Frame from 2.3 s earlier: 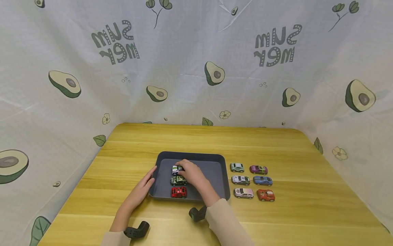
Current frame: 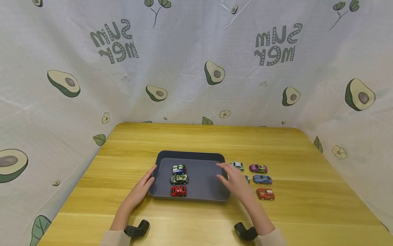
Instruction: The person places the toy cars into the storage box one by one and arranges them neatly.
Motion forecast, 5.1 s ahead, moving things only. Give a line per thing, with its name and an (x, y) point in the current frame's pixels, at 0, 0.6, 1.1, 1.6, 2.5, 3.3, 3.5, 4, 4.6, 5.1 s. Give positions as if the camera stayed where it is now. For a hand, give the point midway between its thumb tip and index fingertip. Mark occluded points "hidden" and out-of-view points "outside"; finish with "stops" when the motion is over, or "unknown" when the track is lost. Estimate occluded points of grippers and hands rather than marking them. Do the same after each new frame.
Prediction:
orange-red toy car with white markings: (265, 194) (265, 194) hidden hidden (268, 195) (264, 192) (258, 190) (240, 184) (217, 184) (205, 187)
right hand: (224, 172) (246, 174) (263, 181) (268, 188) (272, 196) (267, 192) (261, 191) (244, 185) (221, 185) (209, 189)

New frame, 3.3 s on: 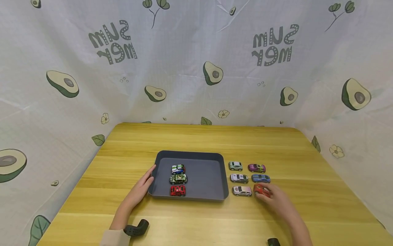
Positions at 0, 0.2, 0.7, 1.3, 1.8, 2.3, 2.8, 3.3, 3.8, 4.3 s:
orange-red toy car with white markings: (262, 191) (256, 189) (238, 183) (216, 183) (204, 186) (198, 188) (198, 189) stops
right hand: (265, 191) (259, 190) (242, 185) (219, 185) (208, 188) (201, 190) (200, 191) (200, 193) (201, 192) (208, 184)

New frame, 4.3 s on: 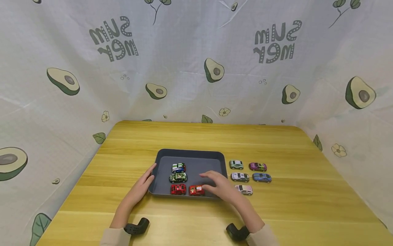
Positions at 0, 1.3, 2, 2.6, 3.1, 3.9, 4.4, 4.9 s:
blue toy sports car: (262, 177) (262, 177) (261, 178) (261, 178) (259, 177) (246, 175) (236, 175) (225, 172)
right hand: (208, 183) (264, 174) (267, 178) (268, 179) (265, 177) (252, 176) (242, 174) (229, 173)

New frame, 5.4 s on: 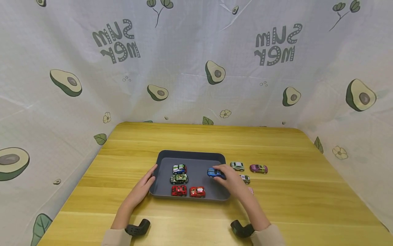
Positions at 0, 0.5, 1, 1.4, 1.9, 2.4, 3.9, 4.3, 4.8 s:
blue toy sports car: (216, 174) (208, 173) (200, 177) stops
right hand: (221, 174) (212, 174) (204, 179) (202, 180) (202, 180) (207, 180) (252, 168) (257, 167) (263, 168)

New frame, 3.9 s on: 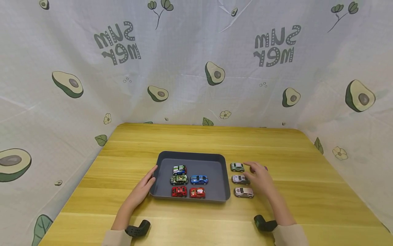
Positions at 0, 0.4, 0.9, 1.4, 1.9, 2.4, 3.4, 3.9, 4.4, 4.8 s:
purple and yellow toy car: (258, 169) (258, 169) (258, 169) (258, 170) (259, 170) (258, 170) (246, 168) (238, 168) (227, 169) (219, 169)
right hand: (252, 169) (257, 168) (263, 169) (265, 171) (265, 172) (264, 172) (253, 170) (245, 170) (233, 171) (224, 170)

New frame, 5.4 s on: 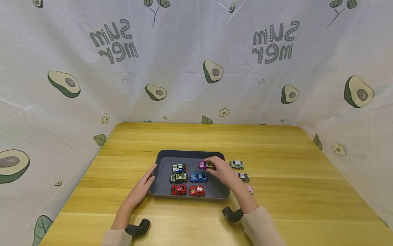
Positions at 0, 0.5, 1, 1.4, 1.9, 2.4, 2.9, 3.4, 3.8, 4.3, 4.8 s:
purple and yellow toy car: (207, 165) (202, 163) (199, 162) (198, 164) (196, 167) stops
right hand: (212, 167) (207, 164) (204, 165) (203, 165) (201, 168) (201, 168) (206, 165) (211, 167) (217, 169) (227, 171) (236, 176)

